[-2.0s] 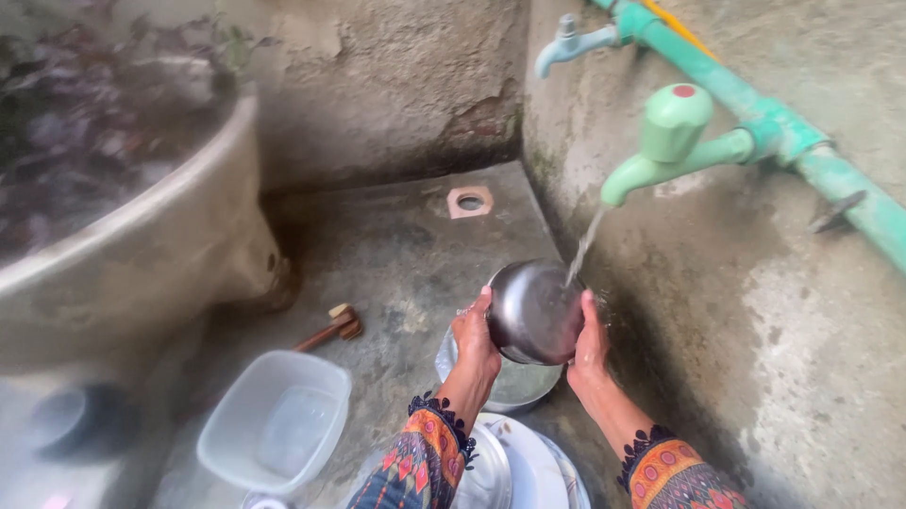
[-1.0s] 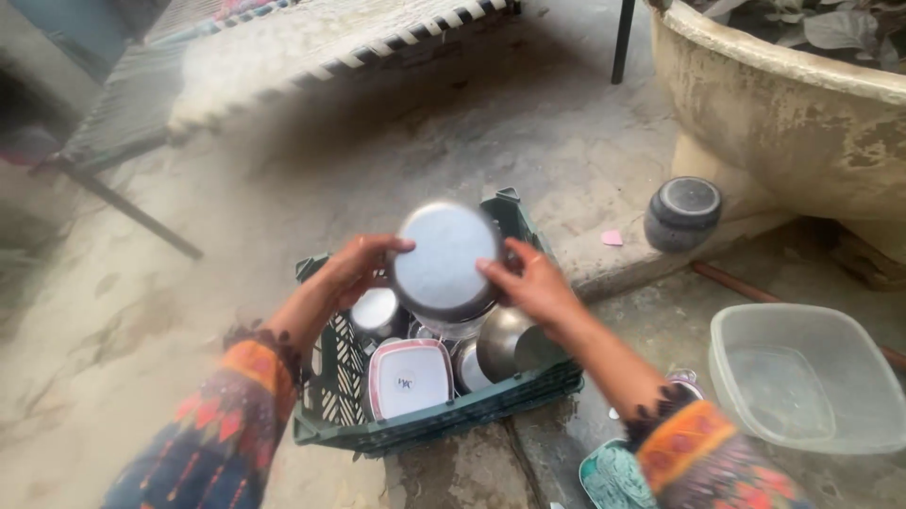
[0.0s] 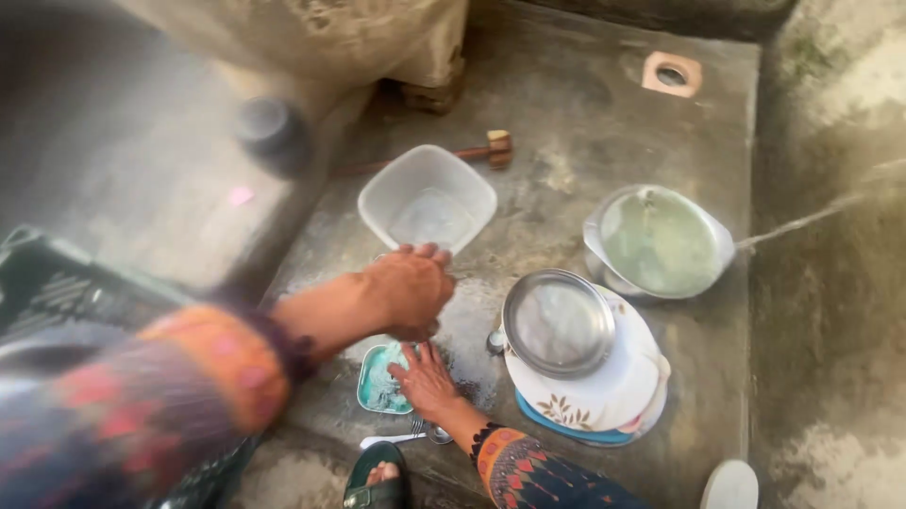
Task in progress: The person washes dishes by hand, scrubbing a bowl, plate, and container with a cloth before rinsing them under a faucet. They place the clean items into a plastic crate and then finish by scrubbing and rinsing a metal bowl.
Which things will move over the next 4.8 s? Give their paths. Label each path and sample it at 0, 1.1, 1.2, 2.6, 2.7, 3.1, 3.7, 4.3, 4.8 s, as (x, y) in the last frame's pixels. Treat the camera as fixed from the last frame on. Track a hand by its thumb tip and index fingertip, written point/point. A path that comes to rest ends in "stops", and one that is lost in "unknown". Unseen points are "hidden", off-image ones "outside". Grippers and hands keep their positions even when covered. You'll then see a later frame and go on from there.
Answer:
shallow round steel plate: (558, 322) (564, 247) (583, 254) (598, 264) (578, 252) (546, 264) (618, 274) (606, 312) (607, 323)
light teal dishcloth: (385, 378) (669, 283) (639, 256) (659, 219) (620, 275) (592, 261) (739, 254) (665, 265) (644, 249)
left hand: (433, 324)/(445, 281) (553, 221)/(548, 207) (562, 218)/(563, 202) (560, 218)/(572, 208) (550, 211)/(563, 202) (518, 189)/(536, 198) (584, 212)/(587, 230) (648, 261)/(635, 272) (629, 271)/(617, 280)
right hand: (400, 386)/(392, 364) (684, 297)/(702, 265) (655, 275)/(677, 234) (631, 250)/(645, 195) (608, 294)/(635, 238) (577, 287)/(604, 247) (701, 252)/(720, 238) (704, 245)/(679, 225) (677, 231)/(666, 236)

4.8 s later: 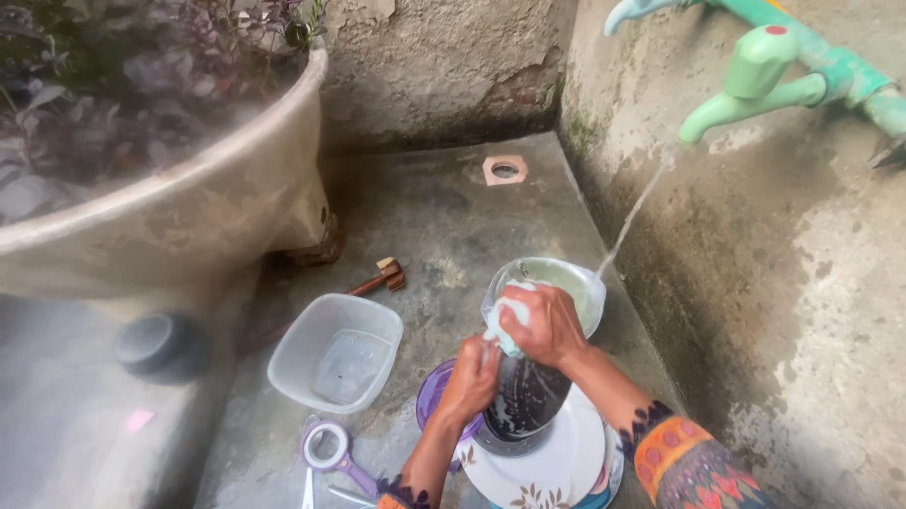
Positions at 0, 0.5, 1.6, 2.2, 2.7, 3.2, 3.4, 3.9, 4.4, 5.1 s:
shallow round steel plate: (524, 387) (514, 377) (332, 325) (596, 265) (658, 244) (604, 198) (595, 213) (655, 261) (663, 273) (670, 267)
light teal dishcloth: (508, 317) (502, 308) (353, 503) hidden hidden hidden hidden hidden hidden hidden
left hand: (501, 342)/(499, 352) (471, 326)/(475, 332) (282, 308)/(299, 327) (528, 247)/(531, 245) (697, 145)/(687, 143) (596, 232)/(556, 230) (660, 233)/(622, 199) (611, 208)/(601, 198) (581, 254)/(586, 253) (606, 210)/(602, 212)
right hand: (515, 297)/(514, 302) (502, 296)/(500, 287) (366, 473)/(367, 446) (631, 195)/(619, 212) (704, 172)/(687, 191) (664, 153)/(650, 174) (653, 155)/(644, 173) (677, 184)/(663, 208) (696, 194)/(681, 217) (699, 191)/(682, 211)

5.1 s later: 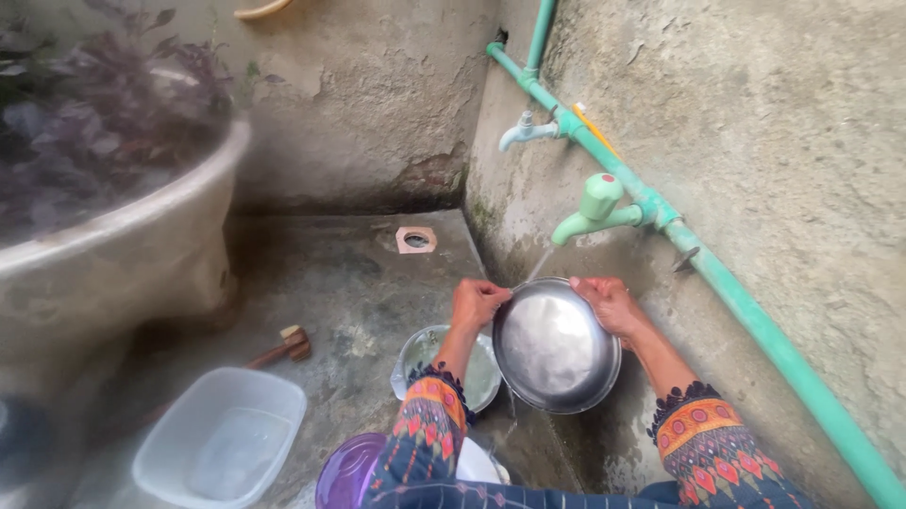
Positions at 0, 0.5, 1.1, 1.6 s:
left hand: (503, 291)/(500, 292) (536, 283)/(508, 289) (522, 293)/(517, 289) (517, 297)/(518, 291)
right hand: (574, 282)/(563, 297) (569, 285)/(563, 302) (564, 290)/(562, 306) (563, 293)/(578, 313)

